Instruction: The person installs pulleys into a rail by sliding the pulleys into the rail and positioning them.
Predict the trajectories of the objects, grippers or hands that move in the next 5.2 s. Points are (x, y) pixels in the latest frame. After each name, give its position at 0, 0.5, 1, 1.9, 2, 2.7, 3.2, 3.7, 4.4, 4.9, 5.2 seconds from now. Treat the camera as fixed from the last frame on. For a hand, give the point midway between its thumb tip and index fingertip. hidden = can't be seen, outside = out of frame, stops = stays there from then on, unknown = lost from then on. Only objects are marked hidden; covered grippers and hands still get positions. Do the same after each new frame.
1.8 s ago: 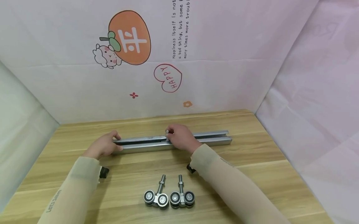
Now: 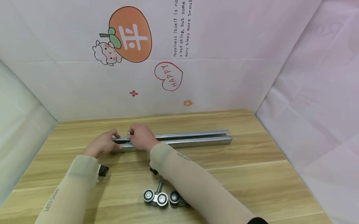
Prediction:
metal roller pulley with threaded bolt: (130, 139) (123, 139) (117, 139) stops
right hand: (131, 137) (124, 137) (119, 137) (134, 127) (139, 126) (162, 139) (179, 142) (187, 153) (185, 163) (184, 165) (183, 172)

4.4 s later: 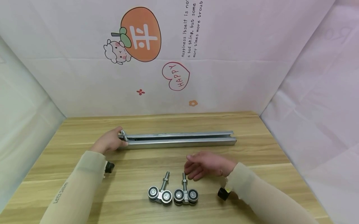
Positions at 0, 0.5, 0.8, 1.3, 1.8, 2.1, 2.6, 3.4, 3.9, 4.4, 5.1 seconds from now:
metal roller pulley with threaded bolt: (186, 192) (186, 192) (186, 192) (185, 193) (185, 195) (185, 194) (184, 196) (184, 197) (186, 193) (189, 186) (190, 179)
right hand: (190, 162) (189, 164) (188, 170) (188, 173) (185, 174) (185, 176) (185, 179) (185, 179) (187, 176) (190, 169) (191, 163)

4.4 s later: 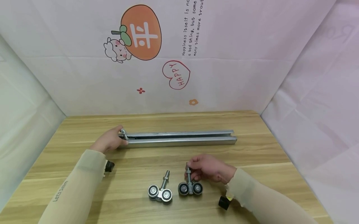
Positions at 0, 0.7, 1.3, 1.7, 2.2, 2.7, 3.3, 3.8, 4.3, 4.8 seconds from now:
metal roller pulley with threaded bolt: (190, 185) (191, 178) (191, 176) (191, 177) (190, 179) (189, 179) (194, 172) (199, 170) (205, 167) (210, 164)
right hand: (190, 168) (191, 162) (192, 163) (192, 166) (193, 173) (191, 174) (194, 163) (199, 161) (206, 158) (212, 155)

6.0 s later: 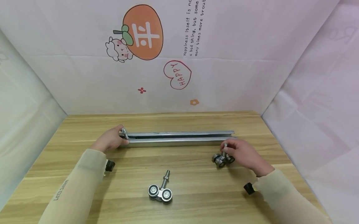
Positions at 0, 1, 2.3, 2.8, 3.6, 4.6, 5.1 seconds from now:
metal roller pulley with threaded bolt: (223, 158) (240, 150) (250, 138) (244, 137) (242, 137) (237, 136) (235, 135)
right hand: (226, 149) (245, 142) (257, 130) (250, 130) (246, 130) (241, 129) (240, 129)

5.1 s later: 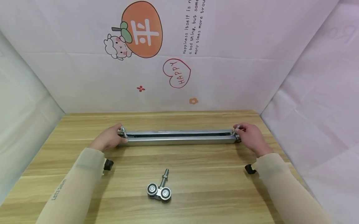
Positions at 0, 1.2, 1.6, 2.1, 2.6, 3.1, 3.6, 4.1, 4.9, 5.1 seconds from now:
metal roller pulley with threaded bolt: (234, 134) (221, 133) (217, 133) (212, 133) (205, 133) (197, 133) (191, 133) (184, 133) (175, 133) (174, 133)
right hand: (239, 128) (225, 129) (221, 129) (215, 129) (208, 129) (199, 129) (193, 129) (186, 130) (177, 130) (176, 131)

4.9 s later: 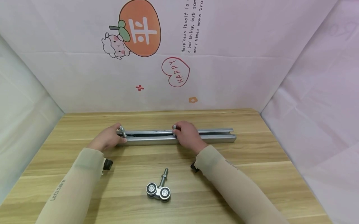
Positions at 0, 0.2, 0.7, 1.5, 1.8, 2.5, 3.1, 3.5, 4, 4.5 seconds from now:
right hand: (177, 130) (175, 130) (172, 130) (172, 131) (172, 129) (170, 137) (170, 152) (170, 160) (167, 163) (165, 164)

